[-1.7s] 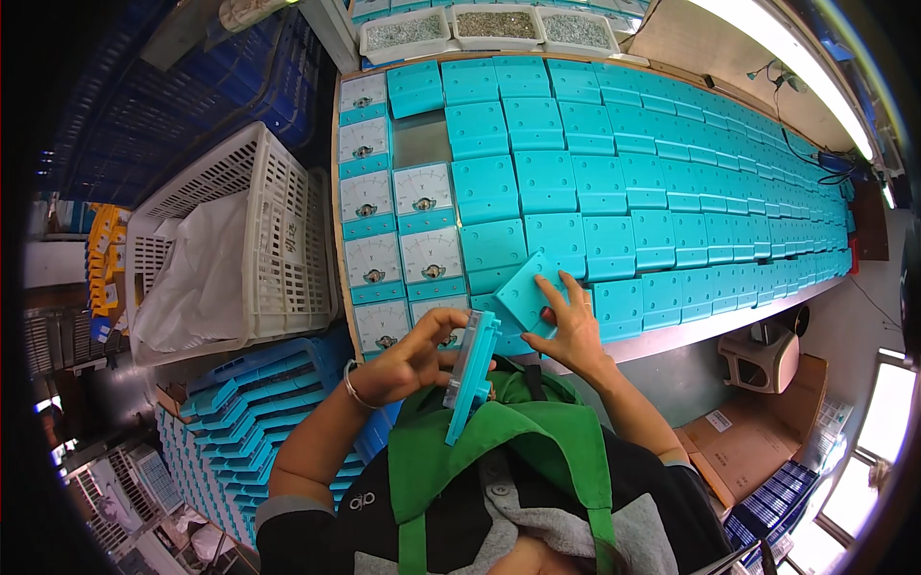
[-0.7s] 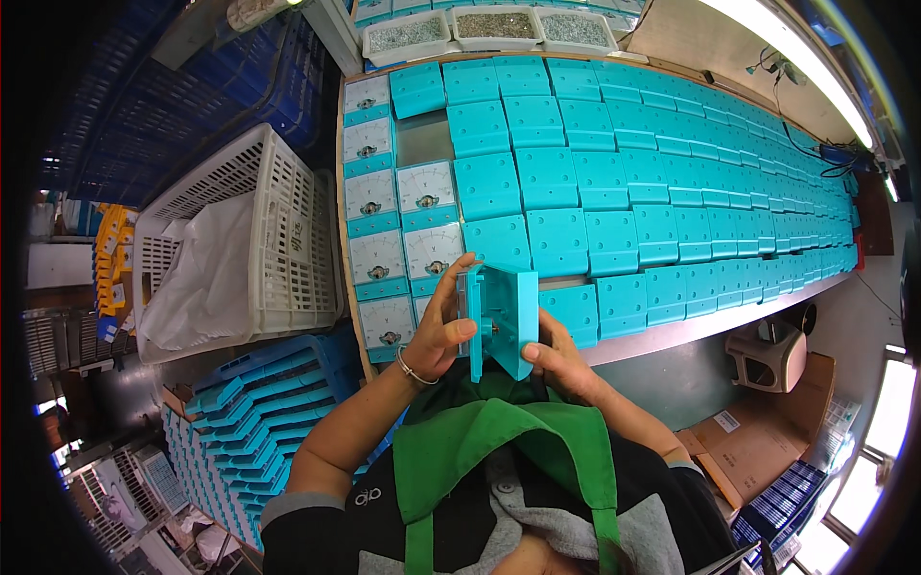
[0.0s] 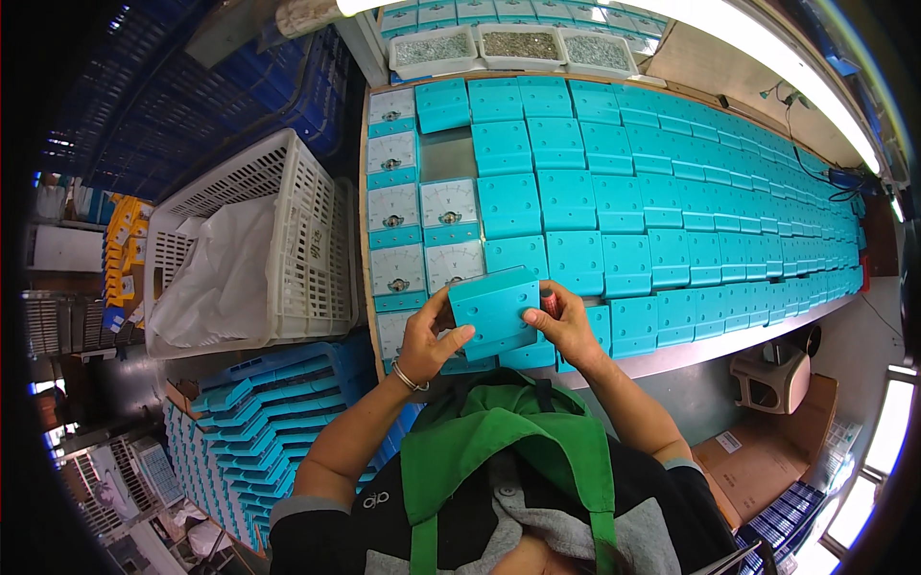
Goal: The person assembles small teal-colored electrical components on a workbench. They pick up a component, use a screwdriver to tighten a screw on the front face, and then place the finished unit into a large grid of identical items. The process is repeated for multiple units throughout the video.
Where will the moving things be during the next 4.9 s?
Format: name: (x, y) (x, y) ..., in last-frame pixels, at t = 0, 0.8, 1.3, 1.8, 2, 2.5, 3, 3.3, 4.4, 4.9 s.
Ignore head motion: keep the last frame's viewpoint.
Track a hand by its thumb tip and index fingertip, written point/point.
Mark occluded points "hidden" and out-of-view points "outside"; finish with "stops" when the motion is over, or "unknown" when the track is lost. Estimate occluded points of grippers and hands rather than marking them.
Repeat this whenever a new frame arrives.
red-handled screwdriver: hidden hidden (483, 220) (484, 209) (484, 208) (466, 209) (468, 211) (486, 208) (479, 284) (482, 272)
teal meter back cover: (498, 312) (448, 152) stops
left hand: (471, 331)/(458, 286) (436, 152)/(428, 125) (439, 240)/(439, 189) (442, 241)/(440, 189) unknown
right hand: (521, 315)/(520, 290) (520, 302)/(519, 292) (480, 228)/(480, 213) (482, 211)/(484, 201) (484, 210)/(486, 201) (456, 218)/(463, 206) (459, 219)/(462, 207) (481, 214)/(484, 198) (468, 291)/(472, 278) (465, 282)/(479, 273)

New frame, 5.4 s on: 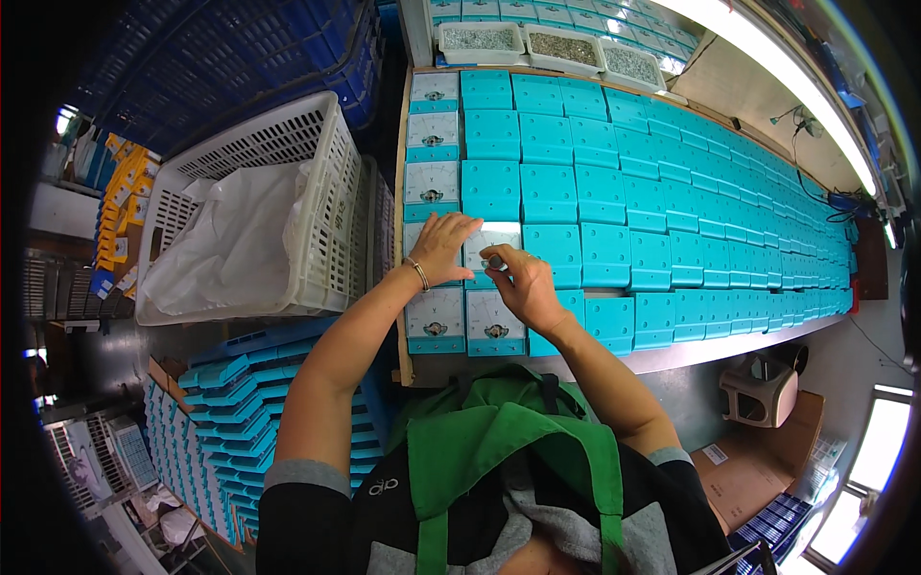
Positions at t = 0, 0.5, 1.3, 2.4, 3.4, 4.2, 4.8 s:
red-handled screwdriver: (497, 262) (522, 246) (561, 276) (528, 333) (511, 347) stops
right hand: (485, 273)/(486, 259) (510, 252)/(519, 243) (547, 279)/(554, 264) (519, 340)/(522, 326) (504, 353)/(501, 340) (493, 351)/(506, 338) (501, 348)/(501, 336)

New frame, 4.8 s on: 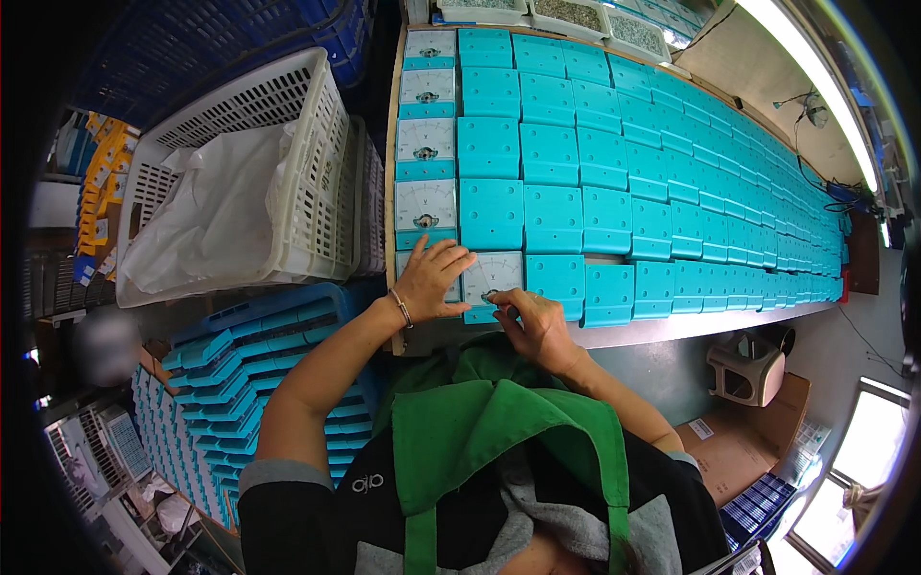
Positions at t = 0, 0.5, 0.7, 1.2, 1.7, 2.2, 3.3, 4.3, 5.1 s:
red-handled screwdriver: (509, 309) (615, 283) (589, 276) (465, 303) (456, 316) (447, 304) (455, 297) (522, 230) (538, 198)
left hand: (463, 310)/(473, 256) (526, 317)/(538, 273) (528, 303)/(536, 260) (409, 308)/(418, 255) (411, 309)/(417, 252) unknown
right hand: (499, 315)/(499, 302) (598, 282)/(613, 271) (582, 282)/(604, 267) (459, 310)/(460, 294) (448, 316)/(446, 302) (435, 316)/(442, 298) (441, 307)/(441, 292) (508, 234)/(515, 216) (527, 197)/(537, 183)

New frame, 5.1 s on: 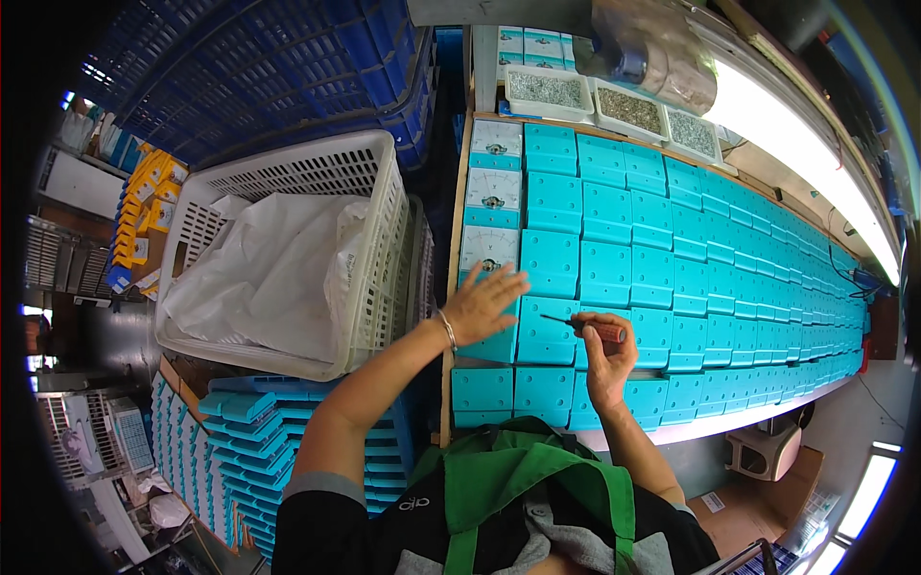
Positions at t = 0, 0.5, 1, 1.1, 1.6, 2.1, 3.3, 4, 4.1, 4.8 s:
voltmeter front panel with dial: (489, 256) (498, 257) (529, 378) (530, 392) (549, 447) hidden (521, 411) (519, 412) (520, 411) (528, 353)
teal meter back cover: hidden hidden (587, 361) (590, 368) (597, 377) (597, 377) (564, 402) (557, 405) (555, 404) (534, 377)
left hand: (511, 316)/(519, 275) (494, 281)/(510, 222) (514, 406)/(533, 334) (512, 420)/(533, 349) (529, 472)/(556, 396) unknown
right hand: (583, 327)/(593, 313) (578, 311)/(576, 303) (579, 384)/(591, 339) (577, 392)/(600, 341) (545, 466)/(538, 452) (539, 467)/(537, 452) (578, 435)/(561, 375) (569, 437)/(553, 380) (561, 440)/(552, 379) (552, 390)/(554, 351)

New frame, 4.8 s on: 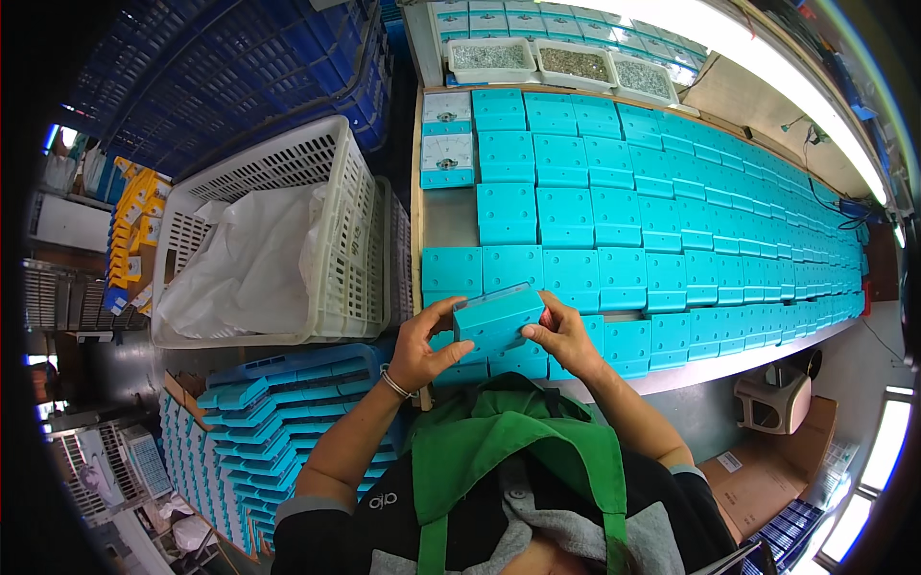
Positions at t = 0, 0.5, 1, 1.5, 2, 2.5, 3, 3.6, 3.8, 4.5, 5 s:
voltmeter front panel with dial: (489, 298) (454, 355) (464, 342) (472, 340) (476, 312) hidden hidden hidden hidden hidden hidden
teal meter back cover: (499, 322) (489, 346) (516, 328) (511, 333) (500, 316) (464, 237) (450, 219) stops
voltmeter front panel with dial: (446, 160) (446, 160) (446, 160) (446, 160) (446, 160) (446, 160) (446, 160) (521, 261) (514, 311) (528, 391) (527, 393)
teal meter back cover: hidden hidden hidden hidden hidden hidden hidden (557, 244) (560, 297) (564, 322) (564, 322)
left hand: (470, 348)/(459, 298) (464, 360)/(487, 280) (466, 325)/(474, 278) (480, 322)/(480, 277) (496, 352)/(468, 297) (441, 240)/(421, 206) (438, 188)/(433, 148) (499, 282)/(492, 208) (500, 345)/(495, 259) (508, 426)/(529, 336) (509, 427)/(533, 339)
right hand: (520, 334)/(520, 297) (512, 332)/(508, 320) (531, 342)/(515, 303) (521, 358)/(514, 305) (503, 364)/(538, 289) (512, 288)/(526, 249) (527, 306)/(527, 283) (566, 264)/(525, 278) (574, 302)/(537, 300) (537, 418)/(527, 402) (536, 417)/(526, 403)

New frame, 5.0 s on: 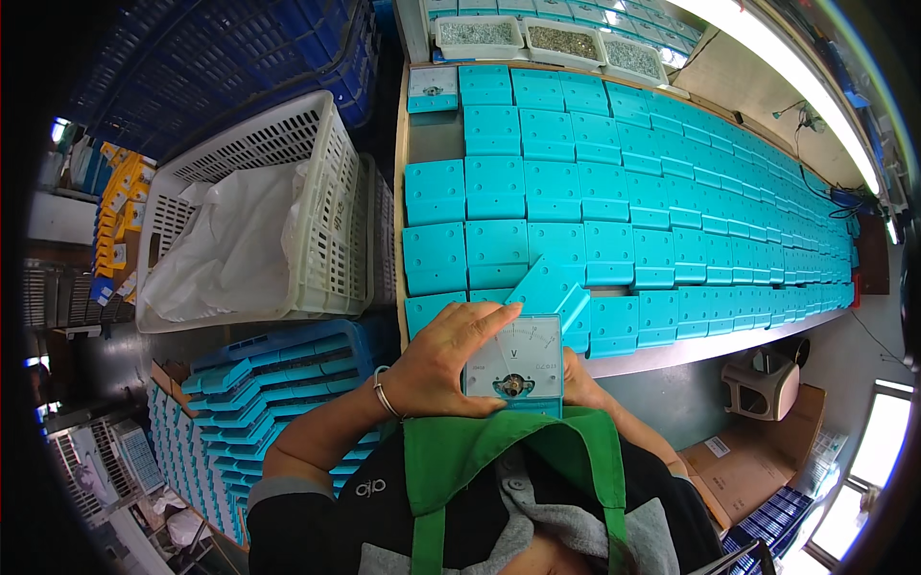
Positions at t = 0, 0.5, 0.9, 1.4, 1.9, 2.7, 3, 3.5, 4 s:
voltmeter front panel with dial: (512, 365) (511, 364) (458, 327) (475, 309) (489, 316) hidden hidden hidden hidden
teal meter back cover: (550, 290) (550, 290) (545, 292) (529, 297) (518, 313) (431, 125) (434, 134) stops
voltmeter front panel with dial: (433, 89) (433, 89) (433, 89) (433, 89) (433, 89) (433, 89) (442, 118) (464, 192) (497, 311)
teal meter back cover: hidden hidden hidden hidden hidden hidden hidden (439, 103) (554, 305)
left hand: (494, 401)/(517, 307) (491, 400)/(516, 307) (465, 372)/(461, 285) (467, 304)/(476, 254) (501, 339)/(486, 255) (412, 134)/(400, 110) (425, 113)/(419, 89) (433, 115)/(416, 75) (480, 348)/(486, 260)
right hand: (523, 392)/(512, 377) (520, 387)/(509, 374) (534, 343)/(538, 305) (543, 332)/(528, 288) (505, 372)/(517, 287) (549, 295)/(561, 260) (550, 300)/(559, 268) (552, 287)/(556, 264) (554, 324)/(551, 285)

